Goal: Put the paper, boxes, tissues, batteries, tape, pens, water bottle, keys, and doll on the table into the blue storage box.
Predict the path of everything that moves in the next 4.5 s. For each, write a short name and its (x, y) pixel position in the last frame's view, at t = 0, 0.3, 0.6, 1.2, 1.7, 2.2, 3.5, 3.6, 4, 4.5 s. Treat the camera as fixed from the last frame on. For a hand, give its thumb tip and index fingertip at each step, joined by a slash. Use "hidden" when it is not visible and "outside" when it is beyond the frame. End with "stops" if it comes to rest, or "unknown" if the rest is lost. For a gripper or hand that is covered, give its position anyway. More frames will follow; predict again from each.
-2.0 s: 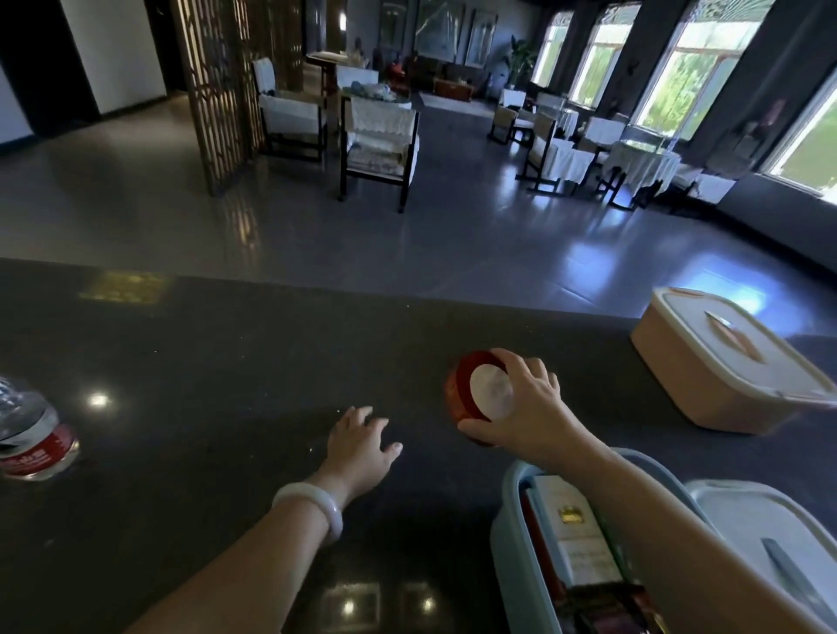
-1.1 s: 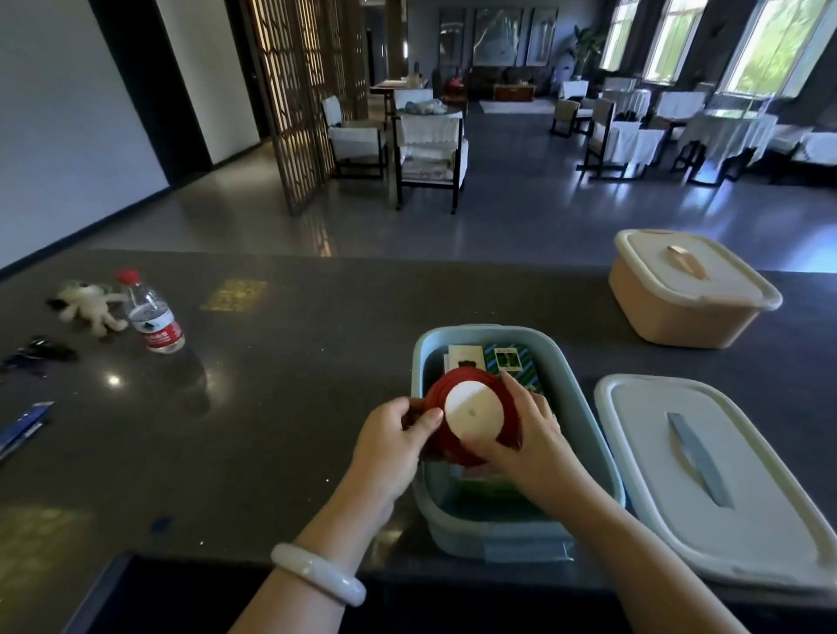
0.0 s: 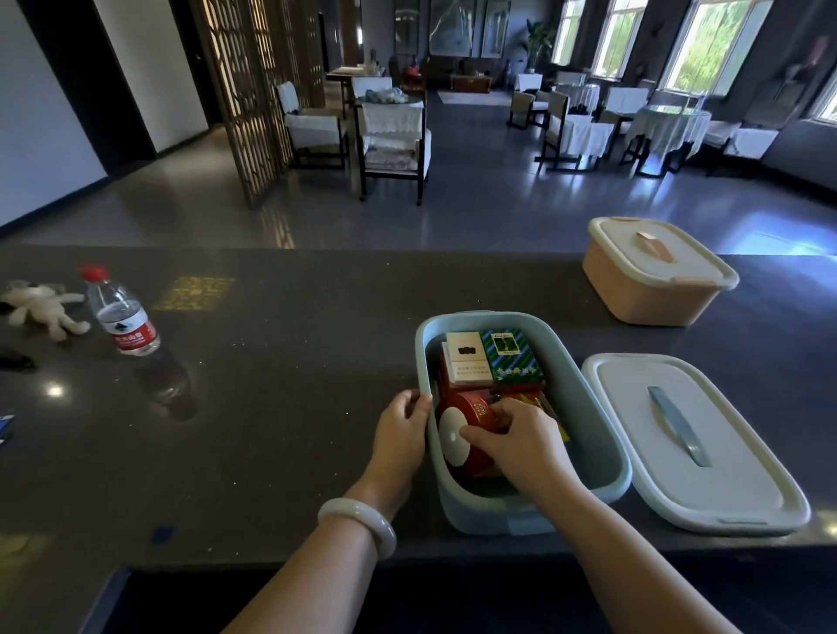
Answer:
red tape roll: (466, 431) (455, 419) (447, 418) (444, 419) (444, 411) (448, 418) stops
left hand: (429, 393)/(433, 396) (428, 393)/(433, 392) (429, 393)/(433, 390) (429, 391)/(431, 386) (431, 392)/(432, 386) (429, 392)/(428, 385) (320, 429)/(309, 432) (267, 441)/(249, 440) (75, 470)/(47, 467) outside
right hand: (460, 423)/(480, 408) (441, 418)/(457, 407) (442, 426)/(446, 416) (450, 433)/(451, 410) (445, 433)/(453, 392) (448, 438)/(446, 376) (343, 424)/(330, 378) (296, 437)/(285, 393) (114, 459)/(109, 419) outside

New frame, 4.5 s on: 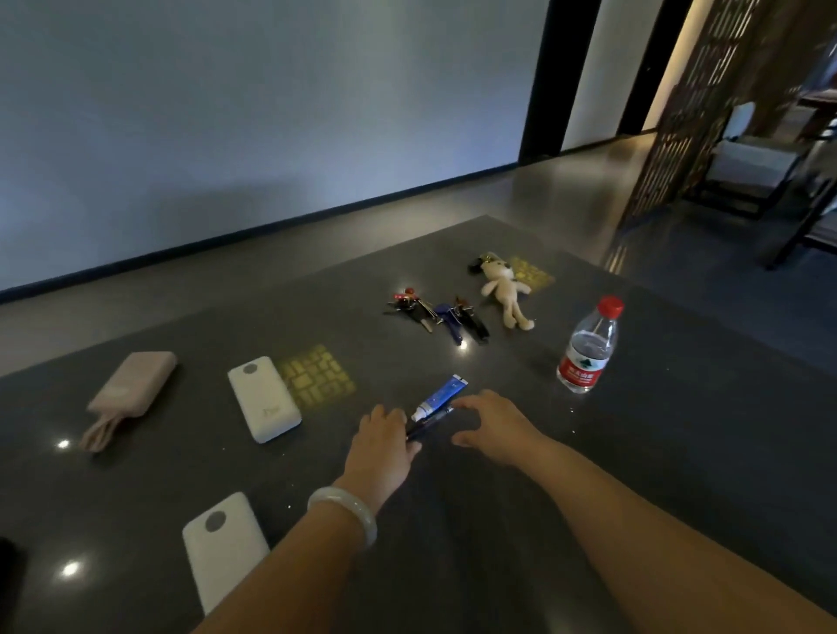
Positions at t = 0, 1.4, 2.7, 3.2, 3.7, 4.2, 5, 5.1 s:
blue tube with white cap: (441, 396) (631, 462) outside outside outside stops
black pen: (429, 421) (606, 492) hidden hidden hidden hidden hidden hidden
left hand: (418, 438)/(405, 417) (567, 497)/(575, 489) outside outside outside outside outside outside
right hand: (453, 437)/(450, 398) (648, 476)/(656, 469) outside outside outside outside outside outside

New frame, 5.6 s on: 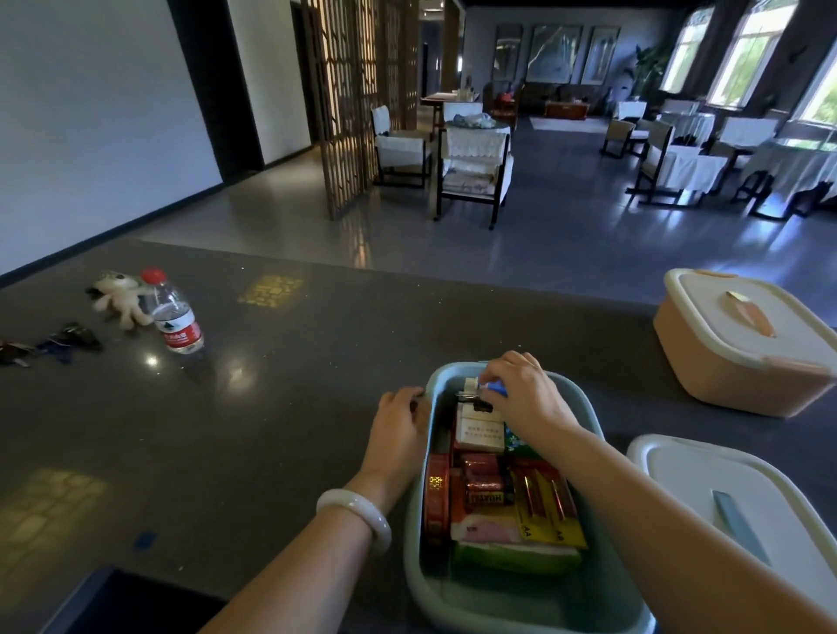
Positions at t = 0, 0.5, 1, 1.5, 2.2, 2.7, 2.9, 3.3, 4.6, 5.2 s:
water bottle with red cap: (174, 315) (174, 315) (174, 315) (174, 315) (177, 331) (237, 334) (301, 315) (487, 407) (496, 576) (492, 579)
left hand: (431, 397)/(438, 398) (280, 446)/(271, 426) (147, 418)/(139, 399) (178, 410)/(151, 381) (180, 412)/(153, 381) (205, 401)/(193, 364) (275, 373)/(270, 343) (441, 410)/(437, 373) (463, 585)/(471, 531) (471, 584)/(482, 531)
right hand: (481, 386)/(479, 379) (329, 418)/(328, 402) (221, 399)/(227, 382) (173, 363)/(211, 323) (174, 348)/(186, 326) (227, 351)/(247, 330) (287, 337)/(310, 311) (478, 443)/(483, 397) (519, 611)/(498, 549) (519, 578)/(510, 554)

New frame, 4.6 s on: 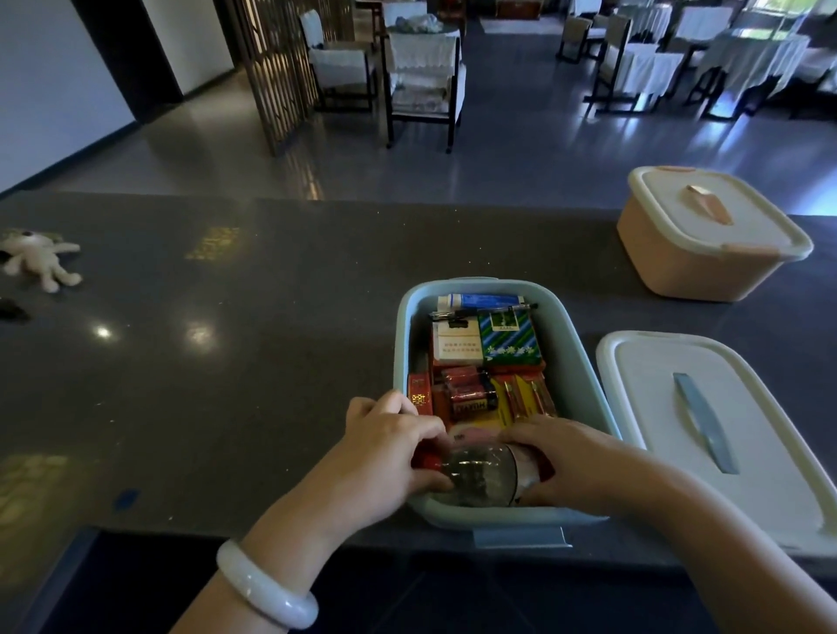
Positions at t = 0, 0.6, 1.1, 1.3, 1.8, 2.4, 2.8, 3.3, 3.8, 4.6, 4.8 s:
key bunch with blue and black fobs: (10, 311) (10, 311) (10, 311) (10, 311) (10, 311) (10, 311) (10, 311) (10, 311) (10, 311) (59, 323) (61, 324)
left hand: (454, 485)/(457, 438) (461, 484)/(468, 437) (461, 457)/(460, 453) (460, 457)/(459, 453) (458, 454)/(457, 451) (317, 382)/(299, 348) (128, 416)/(90, 384) (0, 383)/outside outside outside outside
right hand: (508, 499)/(483, 450) (505, 472)/(495, 453) (496, 478)/(490, 446) (498, 468)/(493, 448) (497, 475)/(491, 450) (340, 354)/(341, 319) (166, 368)/(178, 333) (35, 338)/(72, 311) outside (15, 331)/(28, 312) (16, 329)/(30, 312)

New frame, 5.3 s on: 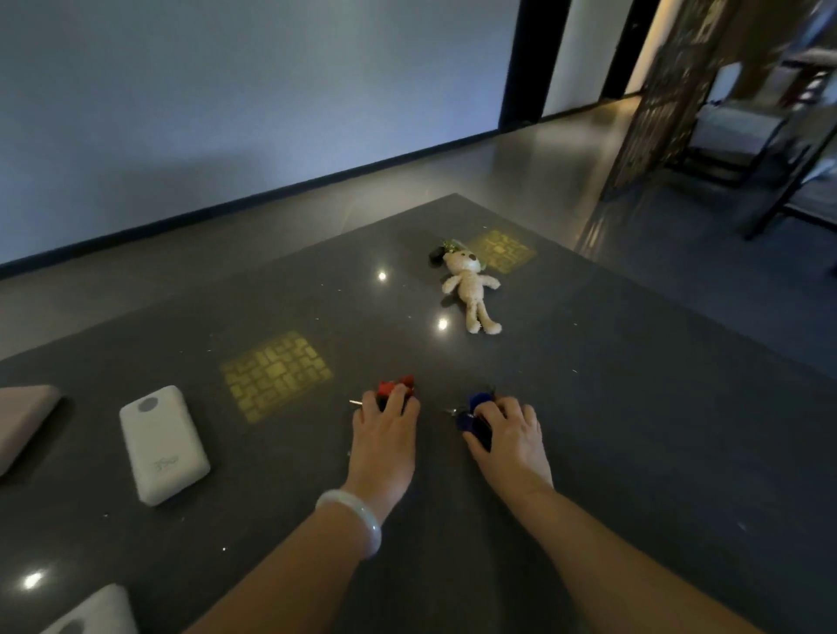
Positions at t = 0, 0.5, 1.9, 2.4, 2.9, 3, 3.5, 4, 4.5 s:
key bunch with red tag: (391, 396) (574, 515) hidden hidden hidden hidden hidden hidden hidden
key bunch with blue and black fobs: (476, 416) (674, 568) hidden hidden hidden hidden hidden hidden hidden
left hand: (404, 430)/(415, 390) (595, 547)/(577, 528) unknown
right hand: (466, 430)/(475, 409) (688, 595)/(690, 576) unknown

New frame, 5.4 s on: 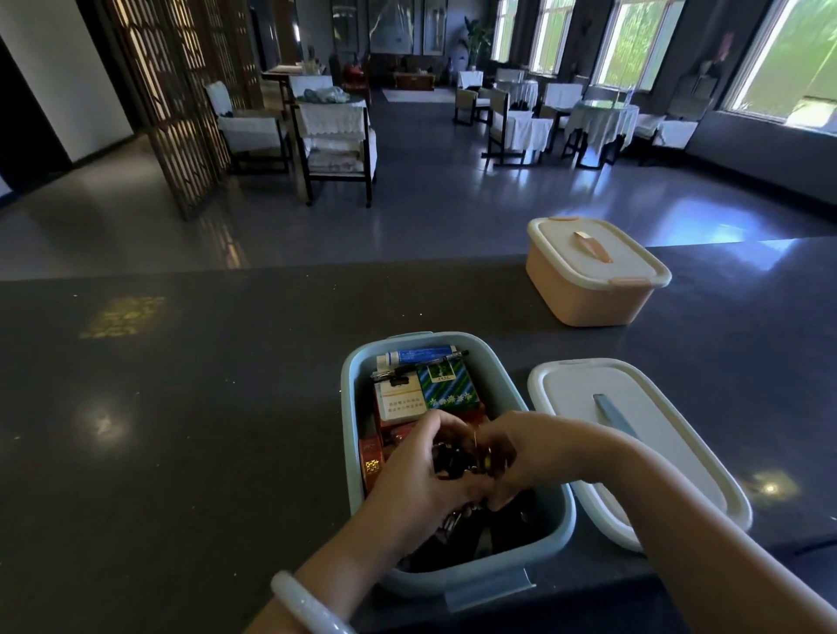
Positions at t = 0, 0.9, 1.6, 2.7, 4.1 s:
key bunch with red tag: (451, 461) (459, 494) (462, 497) hidden hidden
key bunch with blue and black fobs: (492, 471) (493, 499) (493, 501) hidden hidden
left hand: (498, 483)/(478, 433) (473, 501)/(484, 482) (484, 519)/(483, 485) (250, 440)/(236, 404) outside
right hand: (485, 503)/(469, 480) (495, 510)/(484, 484) (505, 516)/(498, 487) (269, 416)/(261, 389) outside

